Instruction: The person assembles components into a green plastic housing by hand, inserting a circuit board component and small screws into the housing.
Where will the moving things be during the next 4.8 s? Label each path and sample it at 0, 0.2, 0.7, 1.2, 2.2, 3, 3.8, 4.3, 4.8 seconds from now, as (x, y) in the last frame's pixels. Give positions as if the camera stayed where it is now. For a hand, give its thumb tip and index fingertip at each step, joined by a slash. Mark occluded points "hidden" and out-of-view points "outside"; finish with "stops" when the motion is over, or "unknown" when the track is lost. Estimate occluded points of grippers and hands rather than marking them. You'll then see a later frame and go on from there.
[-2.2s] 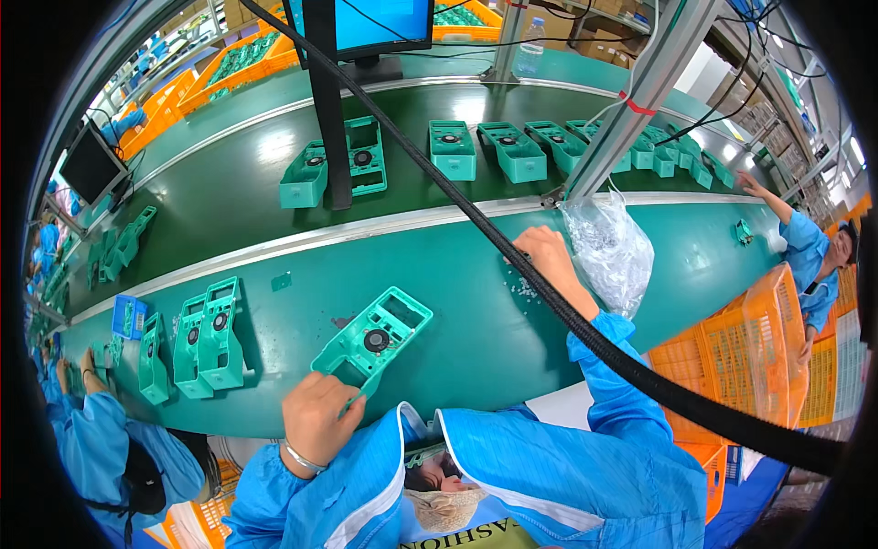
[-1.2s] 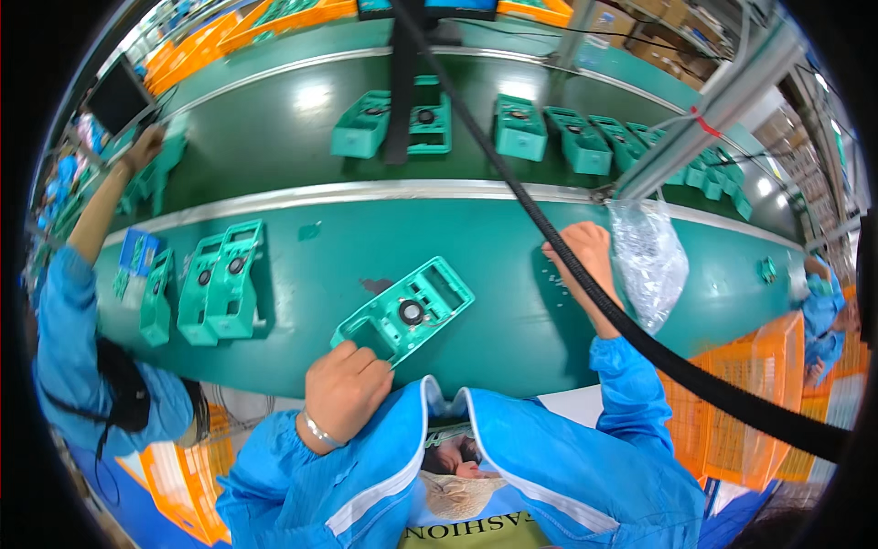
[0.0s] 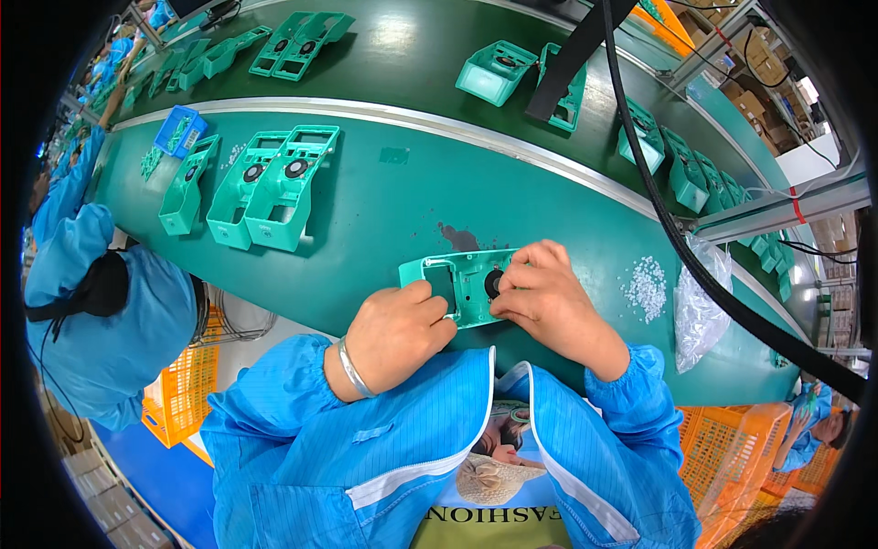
green plastic housing with black fan: (469, 287) (467, 287) (467, 289) (434, 211) (483, 68) stops
green plastic housing with black fan: (291, 185) (291, 185) (291, 185) (291, 185) (291, 185) (290, 177) (393, 221) (481, 294) (477, 294)
left hand: (437, 338)/(434, 334) (437, 337)/(434, 333) (439, 338)/(438, 333) (391, 266)/(390, 262) (323, 187)/(325, 157) (292, 234)/(276, 202) (374, 290)/(369, 279) (454, 360)/(464, 346) unknown
right hand: (501, 315)/(499, 312) (500, 315)/(500, 311) (495, 313)/(494, 312) (532, 301)/(530, 294) (629, 273)/(633, 272) (619, 271)/(622, 269) (615, 277)/(620, 275) (520, 261)/(522, 258) (518, 259)/(517, 253)

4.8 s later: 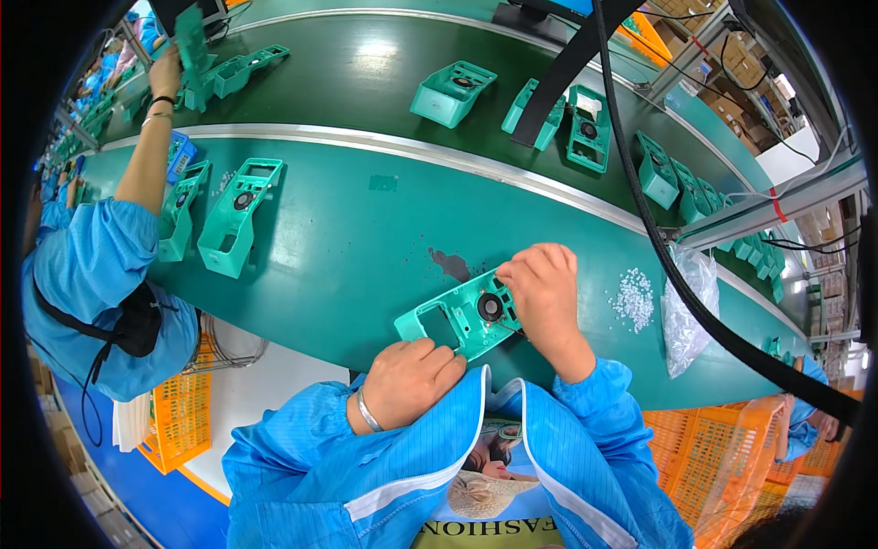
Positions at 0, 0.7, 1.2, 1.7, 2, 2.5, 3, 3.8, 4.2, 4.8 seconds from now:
green plastic housing with black fan: (468, 315) (464, 315) (463, 316) (463, 315) (465, 316) (469, 315) (467, 313) (468, 317) (469, 311) (401, 287)
right hand: (506, 279)/(504, 273) (501, 278)/(503, 274) (499, 277)/(501, 274) (500, 289)/(499, 276) (503, 291)/(497, 278) (516, 297)/(510, 276) (502, 302)/(496, 284) (504, 287)/(507, 282) (539, 274)/(542, 268) (503, 289)/(507, 286)

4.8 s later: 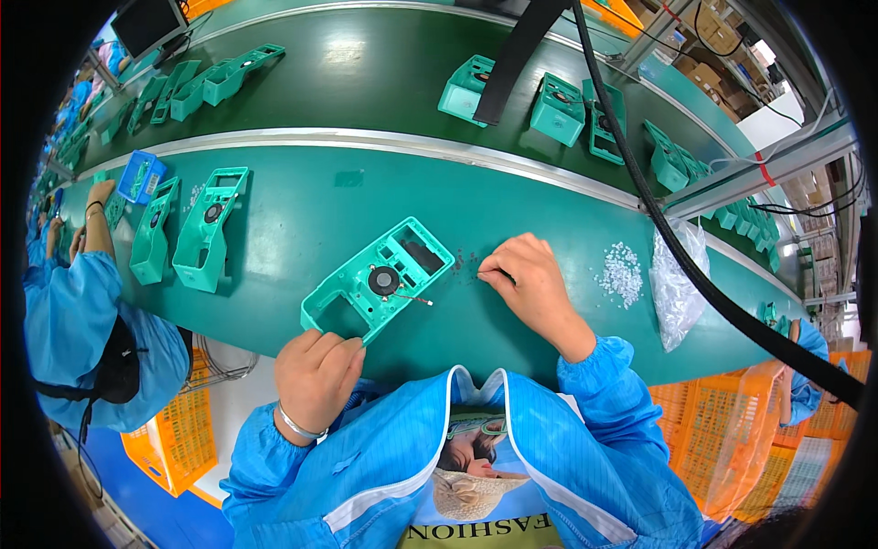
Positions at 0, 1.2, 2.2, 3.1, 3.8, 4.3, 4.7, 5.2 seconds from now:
green plastic housing with black fan: (379, 284) (423, 312) (419, 307) (424, 302) (438, 303) (430, 310) stops
left hand: (354, 355)/(355, 347) (399, 379)/(406, 364) (407, 380)/(417, 361) (401, 369)/(404, 363) (403, 370)/(412, 358) (406, 372)/(410, 359) (408, 372)/(413, 358) (411, 370)/(416, 356)
right hand: (484, 276)/(489, 272) (460, 268)/(458, 262) (450, 296)/(447, 276) (586, 269)/(592, 263) (538, 293)/(539, 286) (470, 337)/(464, 329) (474, 329)/(463, 326) (464, 331)/(459, 325)

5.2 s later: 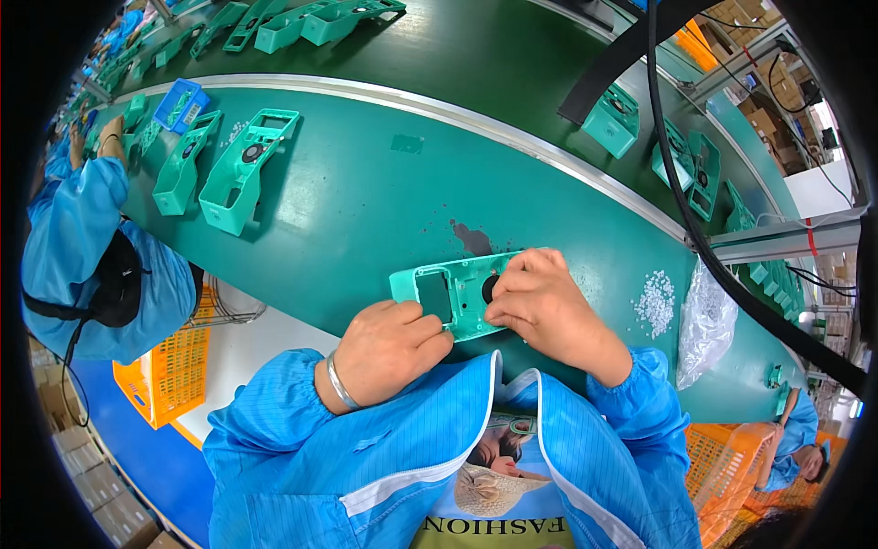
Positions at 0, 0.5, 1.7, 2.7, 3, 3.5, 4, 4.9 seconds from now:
green plastic housing with black fan: (461, 294) (492, 101) (587, 111) stops
green plastic housing with black fan: (350, 18) (350, 18) (393, 92) (488, 259) (481, 258) hidden hidden (478, 274)
left hand: (433, 354)/(442, 341) (478, 130)/(473, 124) (371, 170)/(364, 171) (418, 324)/(421, 313) (413, 326)/(419, 315) unknown
right hand: (493, 326)/(491, 318) (532, 315)/(532, 305) (518, 304)/(519, 297) (647, 272)/(649, 271) (645, 267)/(645, 267) (645, 268)/(647, 268) (647, 269)/(649, 269) (524, 284)/(528, 278)

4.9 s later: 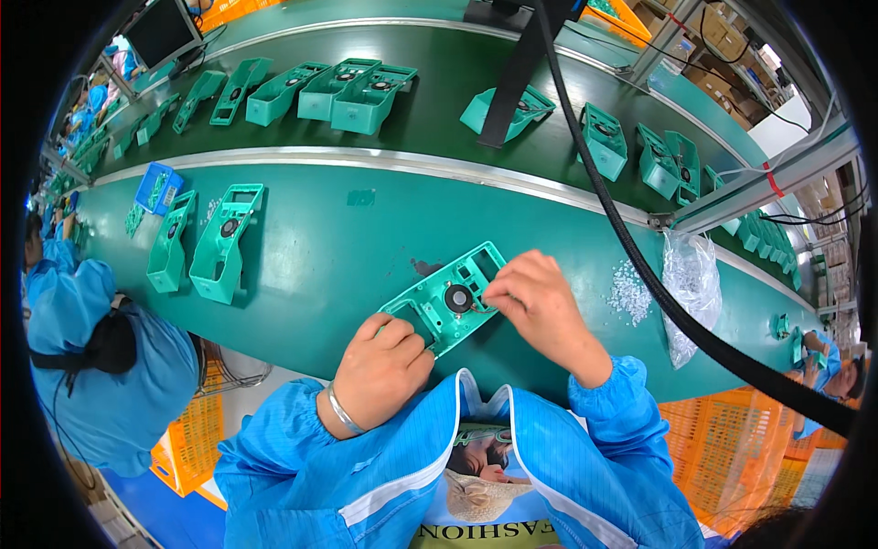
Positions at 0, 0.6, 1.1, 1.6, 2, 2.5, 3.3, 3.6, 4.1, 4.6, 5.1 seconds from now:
green plastic housing with black fan: (446, 302) (440, 308) (438, 307) (429, 174) (464, 98) (502, 110) stops
green plastic housing with black fan: (284, 92) (284, 92) (284, 92) (284, 92) (284, 92) (312, 81) (445, 282) (456, 308) (449, 307) (453, 310) (449, 315)
left hand: (421, 369)/(422, 362) (422, 376)/(424, 361) (420, 371)/(423, 360) (425, 235)/(415, 230) (475, 134)/(470, 134) (306, 105)/(302, 97) (395, 352)/(390, 344) (415, 375)/(409, 373) (408, 375)/(404, 372) (414, 371)/(409, 373) (418, 380)/(418, 375)
right hand: (492, 302)/(494, 296) (477, 332)/(475, 327) (476, 328)/(477, 323) (507, 311)/(510, 303) (498, 307)/(502, 303) (498, 306)/(502, 303) (598, 288)/(602, 283) (613, 268)/(617, 267) (612, 272)/(615, 271) (618, 270)/(620, 270) (481, 279)/(485, 276)

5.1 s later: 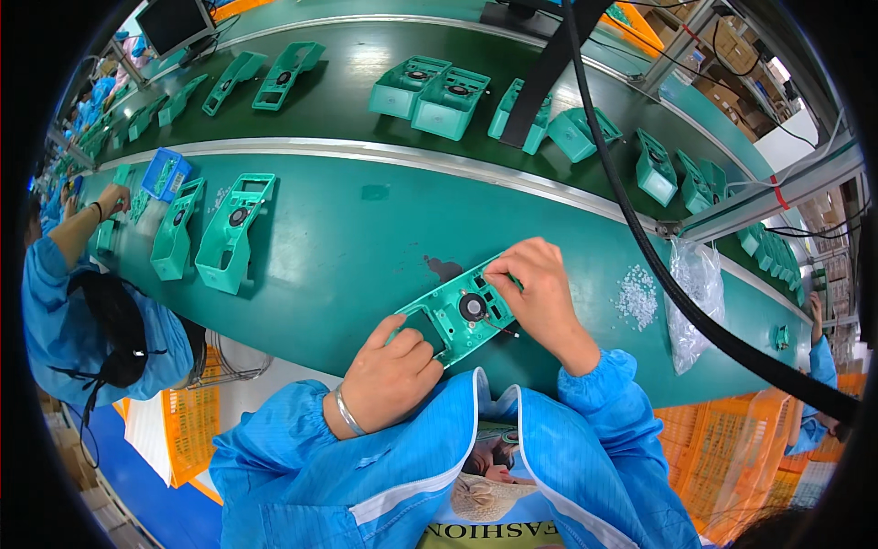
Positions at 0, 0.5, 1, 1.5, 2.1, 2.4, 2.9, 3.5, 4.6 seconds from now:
green plastic housing with black fan: (460, 313) (452, 315) (454, 317) (455, 314) (458, 315) (451, 307) (433, 283) (451, 292) (450, 291)
left hand: (425, 378)/(425, 373) (426, 380)/(431, 370) (426, 381)/(432, 371) (428, 380)/(431, 371) (429, 377)/(428, 373) (419, 373)/(418, 369) (397, 357)/(392, 358) (403, 364)/(401, 358) (405, 361)/(400, 359)
right hand: (491, 279)/(495, 276) (484, 279)/(485, 275) (480, 283)/(481, 281) (483, 299)/(474, 283) (503, 290)/(497, 270) (530, 289)/(526, 273) (594, 285)/(598, 274) (634, 268)/(637, 267) (612, 265)/(615, 262)

